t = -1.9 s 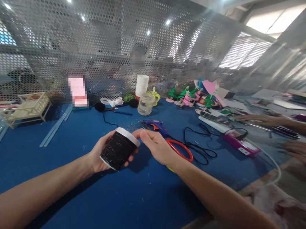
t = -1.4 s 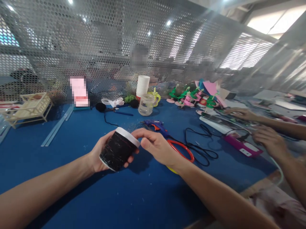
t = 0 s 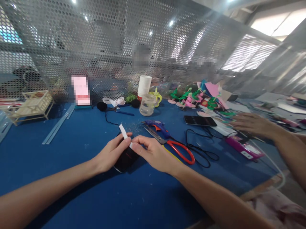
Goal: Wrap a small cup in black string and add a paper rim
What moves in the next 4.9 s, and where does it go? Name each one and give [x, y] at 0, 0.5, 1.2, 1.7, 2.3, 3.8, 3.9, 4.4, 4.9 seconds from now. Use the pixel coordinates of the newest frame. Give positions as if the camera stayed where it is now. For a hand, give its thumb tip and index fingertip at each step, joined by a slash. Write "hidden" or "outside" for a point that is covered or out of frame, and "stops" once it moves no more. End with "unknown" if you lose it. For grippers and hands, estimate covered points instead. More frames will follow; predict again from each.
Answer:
cup wrapped in black string: [126, 157] [126, 157] [121, 144] [125, 142] [126, 143] [121, 137] stops
white paper strip: [126, 136] [126, 136] [126, 132] [129, 149] [145, 171] [134, 164] stops
blue hot glue gun: [157, 126] [157, 126] [157, 126] [157, 126] [157, 126] [155, 133] stops
left hand: [131, 137]/[134, 135] [130, 136]/[134, 134] [119, 123]/[130, 125] [132, 154]/[131, 127] [130, 155]/[130, 132] [123, 146]/[124, 130] stops
right hand: [130, 144]/[134, 152] [130, 143]/[135, 152] [132, 145]/[132, 148] [138, 135]/[132, 142] [135, 135]/[134, 142] [151, 142]/[159, 148] [151, 143]/[160, 148] [152, 142]/[155, 146] [150, 143]/[156, 147]

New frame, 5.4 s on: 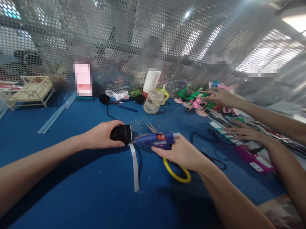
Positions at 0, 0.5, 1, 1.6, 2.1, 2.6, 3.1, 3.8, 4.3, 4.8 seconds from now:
white paper strip: [135, 164] [134, 163] [133, 164] [133, 164] [133, 164] [133, 165] [134, 164] [133, 165] [133, 166] [127, 162]
blue hot glue gun: [157, 139] [158, 138] [159, 138] [159, 134] [160, 134] [160, 132] [161, 133] [161, 133] [164, 131] [164, 133]
right hand: [155, 146]/[164, 156] [155, 146]/[159, 154] [155, 145]/[157, 152] [153, 143]/[164, 147] [153, 143]/[165, 148] [152, 140]/[163, 146] [153, 141]/[165, 148] [153, 142]/[166, 150] [154, 138]/[165, 147] [154, 142]/[165, 150]

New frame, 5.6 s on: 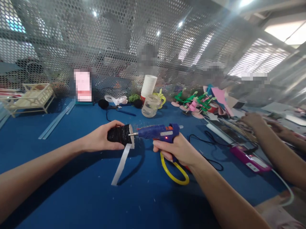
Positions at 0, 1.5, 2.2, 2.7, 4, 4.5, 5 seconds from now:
cup wrapped in black string: [121, 135] [123, 137] [126, 143] [125, 150] [121, 160] [121, 162] [119, 164]
white paper strip: [122, 163] [128, 166] [138, 174] [126, 140] [125, 141] [127, 145] [130, 151]
left hand: [124, 146]/[126, 129] [128, 149]/[128, 130] [131, 156]/[131, 134] [133, 144]/[133, 148] [130, 138]/[127, 142] [132, 139]/[131, 143] [132, 139]/[136, 147]
right hand: [152, 141]/[156, 151] [135, 154]/[133, 149] [137, 151]/[139, 154] [135, 154]/[138, 156] [135, 160]/[139, 164] [134, 163]/[138, 166] [135, 165]/[139, 167]

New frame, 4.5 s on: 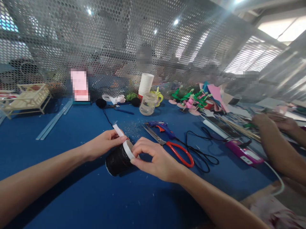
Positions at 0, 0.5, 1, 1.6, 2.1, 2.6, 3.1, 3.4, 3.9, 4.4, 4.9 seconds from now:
cup wrapped in black string: [119, 160] [118, 161] [118, 158] [122, 160] [123, 160] [127, 159] [128, 159] [130, 158] [132, 154] stops
white paper strip: [125, 142] [128, 149] [129, 146] [130, 144] [131, 144] [132, 144] [134, 141] [132, 139] [138, 140] [137, 139] [136, 137]
left hand: [130, 137]/[129, 141] [130, 136]/[134, 145] [131, 135]/[134, 141] [133, 139]/[133, 139] [134, 140]/[136, 141] [135, 143]/[137, 142] [135, 138]/[138, 141] [139, 150]/[140, 143] [139, 150]/[138, 142] [139, 148]/[139, 144] [137, 148]/[139, 144]
right hand: [133, 160]/[137, 162] [133, 161]/[137, 163] [132, 156]/[137, 161] [133, 149]/[139, 158] [133, 148]/[139, 158] [136, 140]/[142, 155] [142, 137]/[140, 151] [139, 140]/[144, 151] [145, 135]/[146, 150] [144, 136]/[144, 149] [143, 137]/[144, 147]

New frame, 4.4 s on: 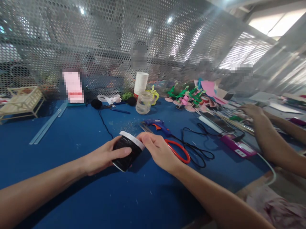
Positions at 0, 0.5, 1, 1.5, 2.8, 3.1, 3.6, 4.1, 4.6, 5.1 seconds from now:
cup wrapped in black string: [127, 152] [127, 153] [126, 154] [127, 154] [122, 141] [120, 136] [118, 135] [125, 146] [124, 145] [123, 143]
white paper strip: [132, 139] [131, 137] [132, 138] [132, 138] [128, 129] [125, 124] [124, 124] [126, 130] [118, 149] [127, 149]
scissors with red and yellow handles: [168, 144] [168, 144] [168, 144] [168, 144] [168, 144] [161, 145] [148, 154] stops
left hand: [134, 148]/[135, 144] [132, 148]/[135, 144] [131, 147]/[135, 146] [131, 149]/[134, 148] [126, 137]/[128, 139] [123, 132]/[124, 135] [124, 134]/[124, 130] [131, 162]/[132, 133] [125, 147]/[136, 143] [126, 147]/[135, 148]
right hand: [139, 135]/[139, 149] [138, 136]/[139, 147] [135, 140]/[139, 149] [135, 140]/[139, 149] [142, 135]/[147, 140] [155, 141]/[160, 140] [143, 142]/[144, 142] [132, 145]/[134, 149] [132, 144]/[130, 145] [132, 145]/[131, 146]

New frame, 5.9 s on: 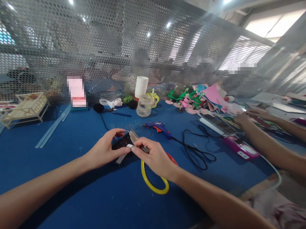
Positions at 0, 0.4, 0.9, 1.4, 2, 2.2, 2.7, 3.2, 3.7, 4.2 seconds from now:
white paper strip: [125, 153] [127, 151] [127, 152] [121, 150] [120, 150] [120, 150] [121, 150] [121, 150] [121, 150] [120, 148]
blue hot glue gun: [159, 127] [159, 127] [158, 122] [153, 129] [150, 139] [150, 139] [150, 138] [149, 136] [149, 137] [152, 135]
left hand: [130, 148]/[126, 132] [128, 153]/[126, 135] [127, 153]/[125, 134] [121, 152]/[122, 137] [121, 151]/[122, 137] [121, 151]/[122, 137] [121, 152]/[122, 136] [121, 153]/[123, 138] [121, 152]/[123, 138] [122, 151]/[124, 140]
right hand: [133, 147]/[133, 151] [148, 129]/[146, 129] [162, 131]/[161, 125] [148, 141]/[145, 142] [147, 149]/[156, 156] [147, 148]/[154, 155] [147, 147]/[156, 153] [145, 145]/[159, 154] [146, 147]/[155, 155] [146, 146]/[154, 154]

